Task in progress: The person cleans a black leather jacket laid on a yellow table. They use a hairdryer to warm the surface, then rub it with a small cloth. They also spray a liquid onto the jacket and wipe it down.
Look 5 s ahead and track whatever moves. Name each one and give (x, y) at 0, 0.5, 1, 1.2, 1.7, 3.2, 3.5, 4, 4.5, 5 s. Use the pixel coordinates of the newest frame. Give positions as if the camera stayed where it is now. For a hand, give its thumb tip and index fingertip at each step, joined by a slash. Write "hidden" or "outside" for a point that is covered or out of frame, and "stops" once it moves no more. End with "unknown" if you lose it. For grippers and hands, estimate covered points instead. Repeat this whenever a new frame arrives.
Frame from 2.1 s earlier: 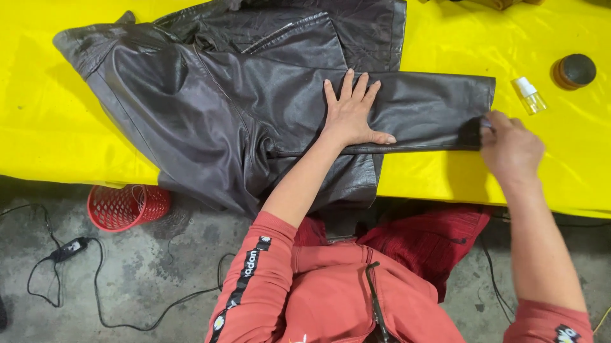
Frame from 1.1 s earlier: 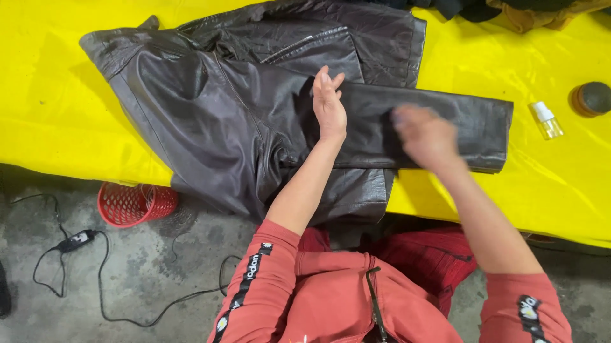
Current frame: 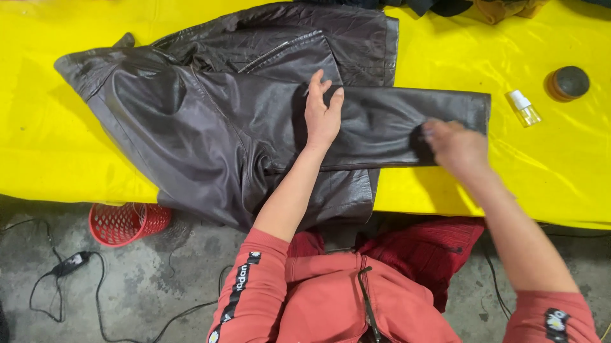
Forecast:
cloth-tipped wooden applicator: (430, 133) (577, 82) (565, 84) (540, 64) (381, 123) (374, 96) (416, 102) (435, 141) (447, 136) (578, 79)
left hand: (339, 91)/(319, 71) (347, 104)/(337, 76) (307, 81)/(294, 70) (301, 77)/(302, 68) (287, 72)/(297, 68) (276, 77)/(291, 68) (280, 76)/(293, 67) (358, 105)/(349, 82) (354, 103)/(348, 80) (344, 97)/(344, 83)
right hand: (433, 139)/(430, 128) (579, 89)/(586, 72) (567, 94)/(562, 82) (544, 76)/(527, 64) (356, 112)/(345, 101) (346, 89)/(334, 81) (389, 93)/(373, 88) (397, 142)/(383, 139) (415, 130)/(399, 122) (576, 85)/(580, 69)

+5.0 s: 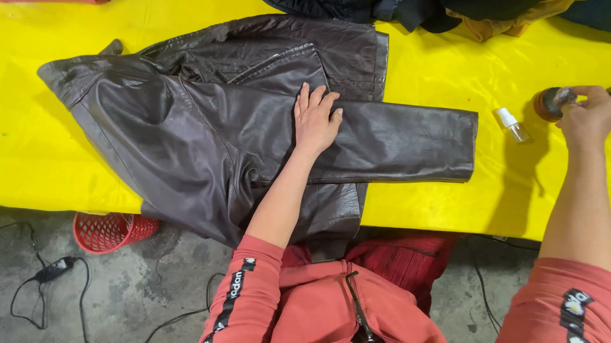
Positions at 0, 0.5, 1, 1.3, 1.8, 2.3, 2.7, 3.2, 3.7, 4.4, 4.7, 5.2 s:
cloth-tipped wooden applicator: (567, 99) (569, 147) (569, 147) (569, 147) (569, 147) (569, 147) (569, 147) (569, 147) (569, 147) (569, 147) (569, 147) hidden
small clear spray bottle: (512, 126) (512, 126) (512, 126) (512, 126) (512, 126) (502, 117) (507, 111) (380, 133) (358, 103) (394, 95) (390, 95) (324, 109)
left hand: (338, 111)/(337, 96) (334, 108)/(335, 95) (337, 111)/(334, 93) (332, 110)/(330, 91) (370, 163)/(378, 139) (307, 152)/(294, 113) (309, 154)/(293, 113) (312, 158)/(294, 115) (313, 158)/(294, 115) (379, 196)/(383, 163) (282, 136)/(267, 98) (283, 143)/(265, 101)
right hand: (566, 104)/(569, 88) (460, 110)/(465, 94) (391, 144)/(405, 111) (416, 155)/(422, 133) (433, 147)/(441, 128) (497, 117)/(507, 96) (504, 118)/(511, 91) (368, 138)/(366, 118) (348, 107)/(346, 86) (386, 92)/(389, 76) (380, 97)/(383, 79) (320, 112)/(312, 96)

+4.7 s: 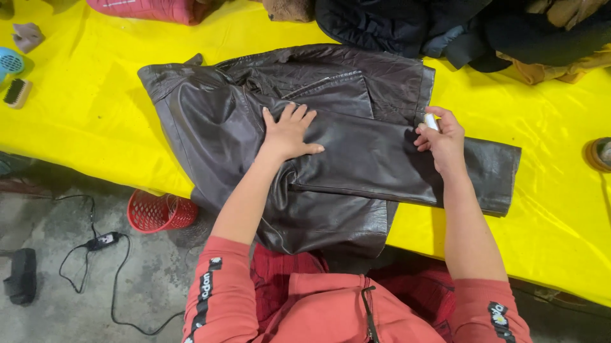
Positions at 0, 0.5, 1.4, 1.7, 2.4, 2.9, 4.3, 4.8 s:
small clear spray bottle: (432, 124) (365, 128) (385, 124) (394, 143) (417, 155) (396, 156) (404, 176) (485, 163)
left hand: (322, 149)/(314, 114) (322, 156)/(312, 116) (323, 156)/(311, 114) (322, 156)/(311, 114) (313, 139)/(310, 120) (338, 209)/(335, 189) (338, 208)/(334, 189) (339, 205)/(329, 183)
right hand: (421, 125)/(426, 108) (361, 132)/(355, 116) (378, 126)/(384, 110) (386, 153)/(392, 129) (411, 154)/(416, 138) (388, 157)/(391, 138) (397, 182)/(398, 162) (476, 164)/(481, 147)

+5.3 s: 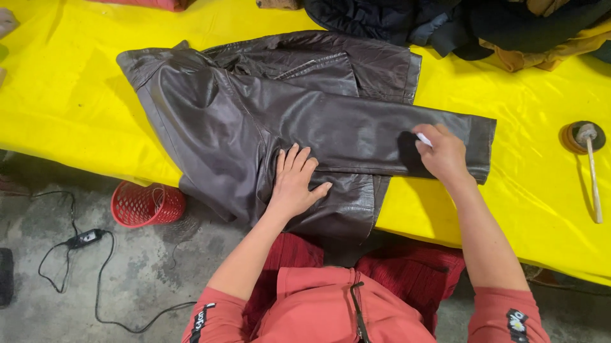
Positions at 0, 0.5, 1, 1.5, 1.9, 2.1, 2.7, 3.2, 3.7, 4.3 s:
small clear spray bottle: (426, 141) (374, 112) (324, 133) (307, 125) (281, 126) (292, 94) (352, 93) (461, 154) (486, 160) (517, 168)
right hand: (417, 141)/(415, 129) (367, 115)/(370, 94) (319, 138)/(315, 122) (298, 126)/(297, 112) (283, 129)/(276, 115) (286, 99)/(283, 84) (350, 99)/(352, 81) (453, 155)/(458, 141) (485, 140)/(508, 119) (448, 147)/(460, 129)

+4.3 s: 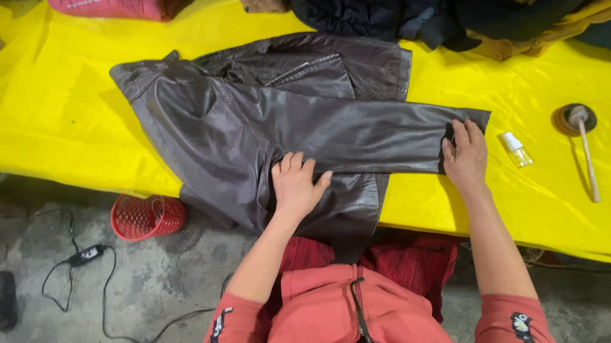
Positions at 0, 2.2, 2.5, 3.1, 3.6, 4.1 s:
black and gold hairdryer: hidden hidden (536, 101) (445, 93) (498, 104) hidden
left hand: (330, 175)/(312, 162) (366, 196)/(357, 169) (363, 198)/(355, 168) (341, 171)/(323, 143) (339, 173)/(327, 146) (340, 173)/(330, 147)

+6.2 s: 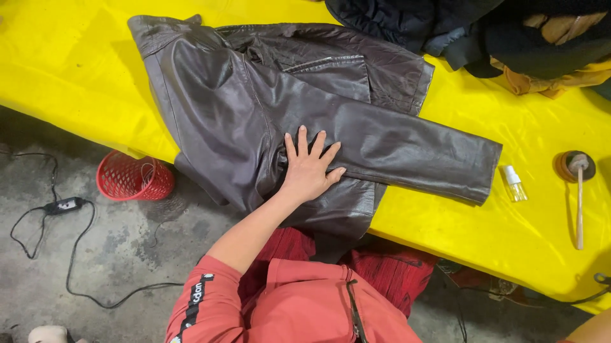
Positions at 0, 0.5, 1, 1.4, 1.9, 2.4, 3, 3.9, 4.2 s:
black leather jacket: (298, 121) (298, 121) (298, 121) (300, 124) (300, 124) (300, 126) (301, 122) (284, 116) (285, 112)
left hand: (343, 170)/(337, 145) (342, 171)/(335, 145) (336, 143)/(334, 116) (285, 108)/(273, 76) (302, 165)/(296, 122) (251, 132)/(267, 123) (318, 123)/(314, 92) (308, 118)/(295, 85) (342, 160)/(344, 130)

